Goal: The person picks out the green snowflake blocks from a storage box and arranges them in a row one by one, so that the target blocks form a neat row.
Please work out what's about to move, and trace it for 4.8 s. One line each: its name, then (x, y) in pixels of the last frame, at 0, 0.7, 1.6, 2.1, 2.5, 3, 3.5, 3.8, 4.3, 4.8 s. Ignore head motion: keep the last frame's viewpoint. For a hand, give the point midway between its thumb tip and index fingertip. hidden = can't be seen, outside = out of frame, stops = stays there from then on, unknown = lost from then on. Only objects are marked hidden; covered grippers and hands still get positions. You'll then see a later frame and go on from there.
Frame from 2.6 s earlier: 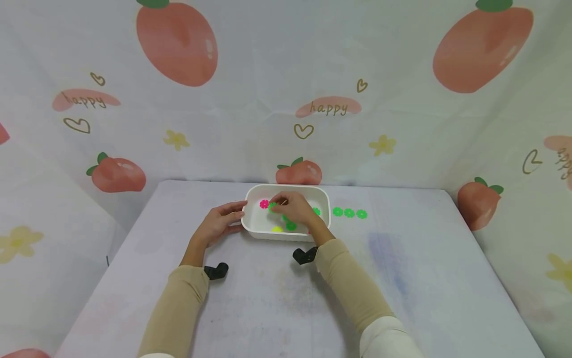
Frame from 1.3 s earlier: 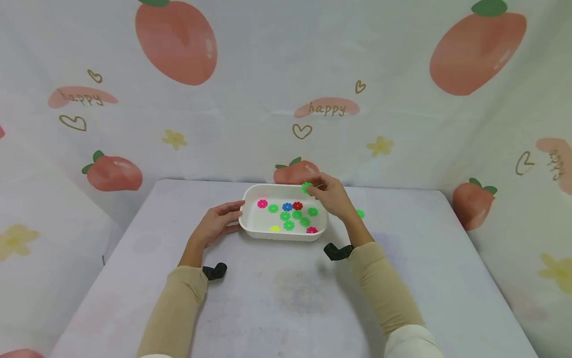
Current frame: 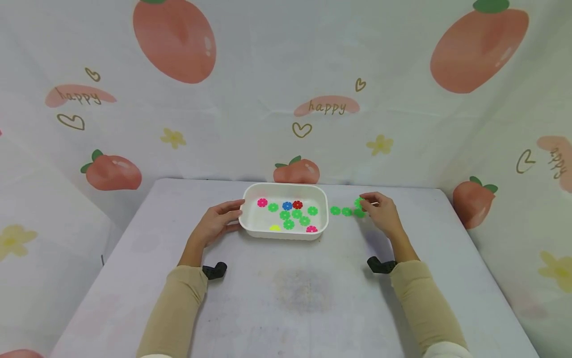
green snowflake block: (359, 203) (370, 213) stops
right hand: (360, 199) (372, 210) (368, 199) (356, 189) (342, 187) (323, 186) (302, 189) (291, 192) (270, 197) (264, 198)

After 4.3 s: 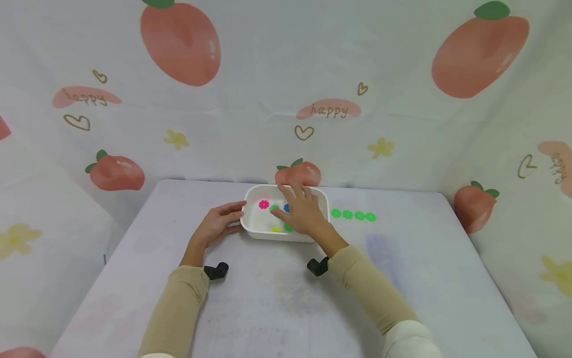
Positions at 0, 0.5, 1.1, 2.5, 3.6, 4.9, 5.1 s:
green snowflake block: (274, 208) (275, 208) (275, 208) (271, 204) (294, 195) (342, 202) (350, 204)
right hand: (272, 198) (266, 199) (265, 205) (264, 204) (291, 194) (340, 199) (349, 201)

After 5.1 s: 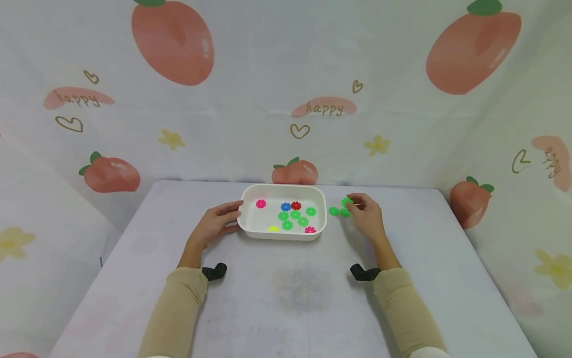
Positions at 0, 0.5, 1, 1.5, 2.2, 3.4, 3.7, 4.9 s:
green snowflake block: (347, 202) (367, 205) (380, 210) (378, 214) hidden hidden (380, 215) (380, 215)
right hand: (345, 199) (368, 203) (382, 208) (379, 211) (375, 199) (336, 194) (327, 193) (284, 199)

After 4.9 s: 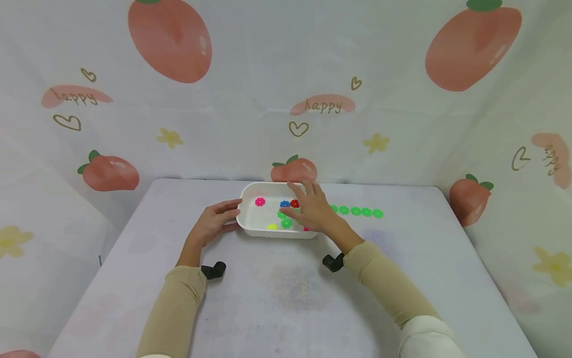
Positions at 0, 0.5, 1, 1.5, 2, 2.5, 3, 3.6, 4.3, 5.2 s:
green snowflake block: (282, 215) (282, 215) (279, 215) (272, 214) (272, 214) (272, 215) (269, 210) (273, 199) (295, 194) (324, 196)
right hand: (282, 198) (274, 197) (267, 197) (260, 198) (263, 210) (264, 213) (264, 211) (269, 198) (291, 191) (322, 194)

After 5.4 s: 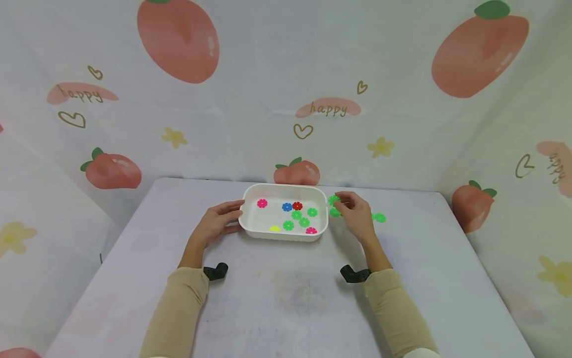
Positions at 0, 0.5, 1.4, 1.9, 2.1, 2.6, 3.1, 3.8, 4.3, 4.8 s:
green snowflake block: (334, 201) (353, 202) (388, 210) (392, 216) (390, 217) hidden hidden hidden (391, 218) (391, 218)
right hand: (333, 198) (353, 200) (391, 208) (395, 215) (394, 216) (391, 205) (376, 196) (350, 196) (330, 196) (313, 199)

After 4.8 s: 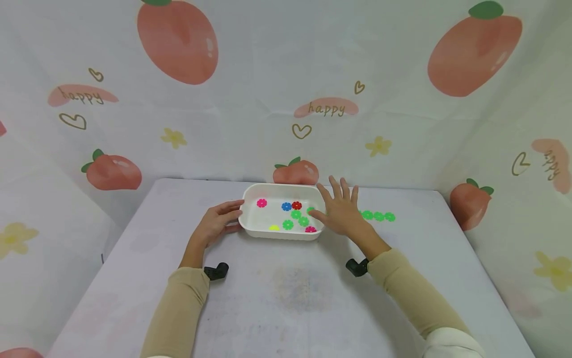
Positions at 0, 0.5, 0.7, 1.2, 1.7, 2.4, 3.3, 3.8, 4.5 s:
green snowflake block: (288, 225) (288, 225) (288, 225) (288, 225) (284, 226) (277, 220) (272, 214) stops
right hand: (312, 199) (294, 199) (288, 200) (281, 204) (273, 209) (269, 204) (266, 213) (267, 214) (268, 219)

